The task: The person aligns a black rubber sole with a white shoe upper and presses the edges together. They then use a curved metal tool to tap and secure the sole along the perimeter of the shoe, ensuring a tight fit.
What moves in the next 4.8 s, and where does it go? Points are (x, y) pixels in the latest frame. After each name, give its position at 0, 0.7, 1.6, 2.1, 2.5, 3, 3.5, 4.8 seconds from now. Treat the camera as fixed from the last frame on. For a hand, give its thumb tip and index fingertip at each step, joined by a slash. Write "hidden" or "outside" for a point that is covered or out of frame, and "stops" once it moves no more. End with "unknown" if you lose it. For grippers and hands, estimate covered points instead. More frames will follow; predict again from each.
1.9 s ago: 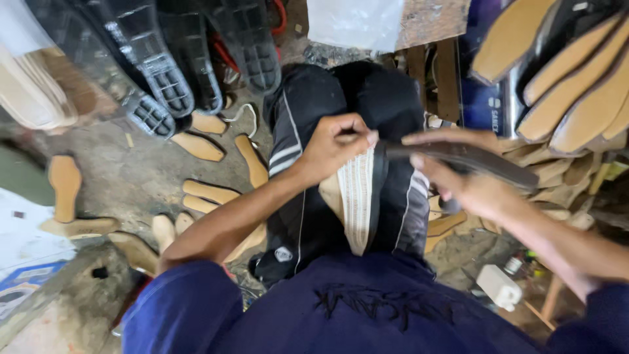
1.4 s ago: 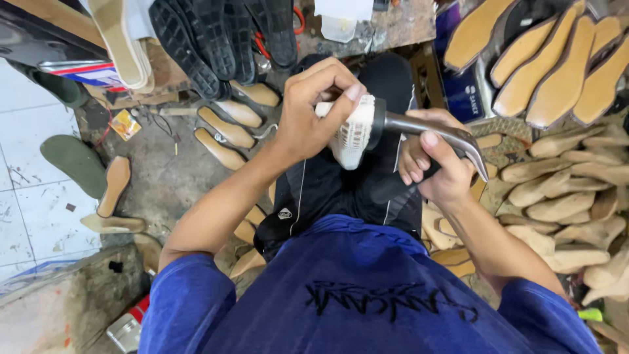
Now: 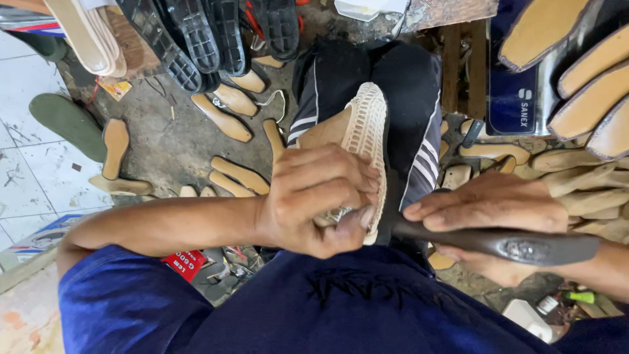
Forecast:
white woven shoe with black sole on a wooden last: (356, 152) (354, 171) (378, 187) (396, 229) (357, 188) (354, 173) (361, 176) (359, 169)
curved metal hammer with black handle: (486, 244) (447, 254) (460, 198) (468, 238) (462, 173) (455, 167) (466, 169) (463, 165)
left hand: (363, 208)/(353, 203) (363, 230)/(357, 224) (381, 163)/(364, 172) (400, 206)/(378, 209) (382, 142)/(417, 141) (379, 126)/(395, 135) (387, 136)/(402, 141) (390, 114)/(403, 123)
right hand: (447, 242)/(436, 218) (441, 254)/(429, 226) (473, 186)/(456, 156) (487, 225)/(460, 195) (458, 161)/(436, 144) (450, 152)/(425, 144) (440, 161)/(421, 157) (436, 152)/(422, 140)

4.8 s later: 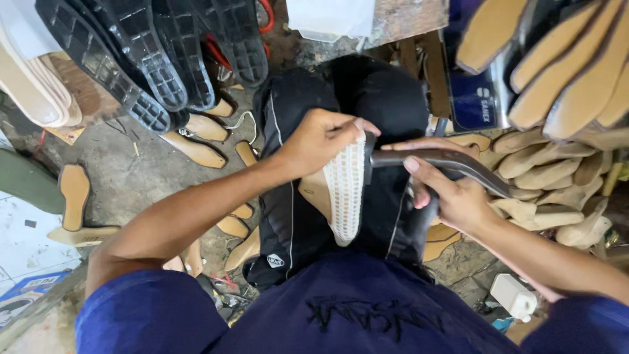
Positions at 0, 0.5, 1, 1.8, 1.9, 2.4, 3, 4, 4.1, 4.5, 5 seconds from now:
white woven shoe with black sole on a wooden last: (340, 185) (340, 191) (339, 179) (340, 190) (336, 179) (349, 169) (353, 161) (357, 156) stops
curved metal hammer with black handle: (437, 169) (427, 167) (434, 135) (425, 228) (425, 237) (431, 250) (422, 242) (417, 209) (419, 207) (413, 187) (412, 174)
left hand: (362, 128)/(375, 135) (359, 139)/(377, 139) (358, 120)/(375, 123) (309, 181)/(298, 157) (322, 181)/(341, 166) (349, 192)/(356, 180) (352, 193)/(354, 183) (357, 195)/(359, 186) (355, 196)/(357, 185) stops
right hand: (411, 161)/(396, 149) (411, 160)/(393, 149) (409, 130)/(393, 125) (425, 226)/(406, 207) (420, 234)/(403, 217) (419, 240)/(408, 225) (403, 235)/(400, 221) (398, 200)/(395, 190) (399, 197)/(397, 187) (399, 174)/(396, 164) (391, 163)/(388, 151)

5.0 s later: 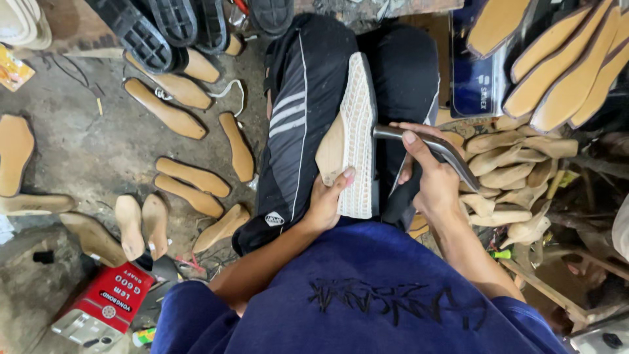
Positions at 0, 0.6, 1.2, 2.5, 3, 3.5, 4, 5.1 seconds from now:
white woven shoe with black sole on a wooden last: (353, 138) (351, 142) (354, 175) (345, 166) (343, 163) (339, 165) (339, 163) (399, 139)
curved metal hammer with black handle: (421, 151) (426, 131) (430, 198) (427, 152) (432, 121) (532, 85) (465, 109) outside
left hand: (349, 175)/(352, 163) (348, 174)/(352, 160) (324, 168)/(335, 122) (351, 68)/(376, 104) (350, 71)/(375, 108) (349, 69)/(371, 103) (359, 91)/(379, 85) (411, 149)/(445, 117)
right hand: (402, 138)/(398, 127) (389, 115)/(392, 100) (434, 146)/(407, 142) (398, 147)/(397, 135) (394, 122)/(394, 109) (426, 75)/(425, 55) (407, 93)/(410, 89) (584, 258)/(545, 208)

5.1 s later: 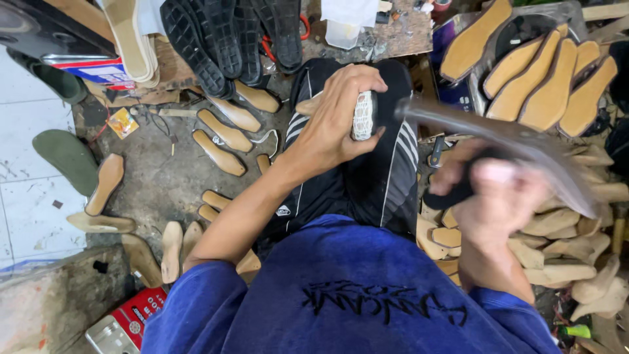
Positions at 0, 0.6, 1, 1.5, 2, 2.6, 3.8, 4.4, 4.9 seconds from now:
white woven shoe with black sole on a wooden last: (362, 114) (353, 106) (288, 78) (393, 108) (395, 101) (373, 96) (341, 101) (363, 95) (363, 106)
curved metal hammer with black handle: (486, 148) (457, 132) (385, 235) (388, 230) (388, 230) (388, 230) (388, 230) (389, 232) (458, 151)
left hand: (379, 131)/(380, 86) (360, 123)/(360, 71) (263, 53)/(253, 28) (283, 80)/(298, 50) (284, 88)/(300, 63) (305, 100)/(304, 76) (309, 69)/(354, 61) (368, 126)/(417, 79) (327, 86)/(313, 71)
right hand: (490, 162)/(468, 143) (441, 150)/(437, 141) (396, 205)/(397, 199) (464, 122)/(437, 105) (468, 104)/(450, 90) (446, 108)/(427, 96) (406, 135)/(376, 113) (395, 247)/(375, 230) (431, 149)/(439, 151)

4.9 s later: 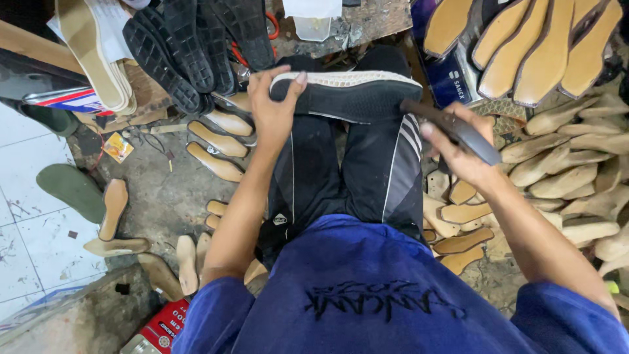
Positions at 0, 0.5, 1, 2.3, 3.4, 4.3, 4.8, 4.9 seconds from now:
white woven shoe with black sole on a wooden last: (346, 95) (351, 95) (348, 93) (343, 79) (354, 72) (356, 74) stops
curved metal hammer with black handle: (450, 132) (445, 121) (439, 99) (367, 44) (362, 87) (345, 101) (350, 101) (379, 102)
left hand: (305, 81)/(287, 67) (312, 84)/(293, 62) (321, 87)/(297, 66) (314, 70)/(292, 54) (295, 70)/(289, 58) (278, 71)/(290, 56) stops
right hand: (423, 132)/(432, 132) (415, 119)/(416, 99) (409, 111)/(403, 95) (355, 67)/(360, 57) (361, 111)/(378, 111) (332, 114)/(344, 88) (344, 118)/(352, 107) (364, 125)/(366, 116)

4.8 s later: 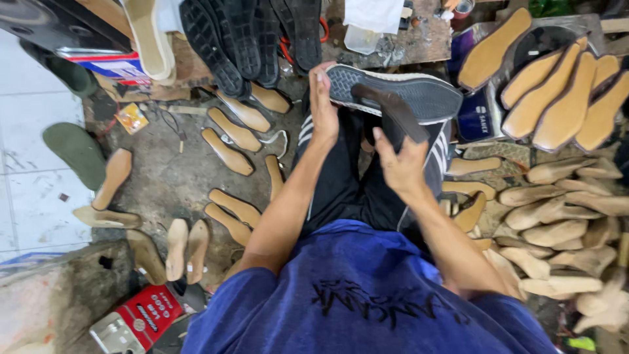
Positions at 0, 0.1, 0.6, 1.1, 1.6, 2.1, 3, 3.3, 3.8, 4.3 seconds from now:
curved metal hammer with black handle: (393, 114) (421, 120) (510, 179) (492, 178) (447, 146) (504, 158) (477, 137) (478, 137) (502, 157) (434, 132)
left hand: (319, 75)/(334, 65) (318, 77)/(336, 67) (337, 86)/(332, 74) (330, 90)/(325, 77) (355, 100)/(346, 64) (392, 99)/(414, 69) (389, 98)/(406, 71) (389, 98)/(406, 70) stops
right hand: (379, 130)/(387, 122) (397, 139)/(398, 132) (451, 166)/(433, 150) (460, 177)/(465, 158) (429, 156)/(436, 145) (488, 163)/(478, 152) (460, 155)/(458, 160) (461, 147)/(459, 152) (469, 163)/(461, 166) (434, 150)/(430, 153)

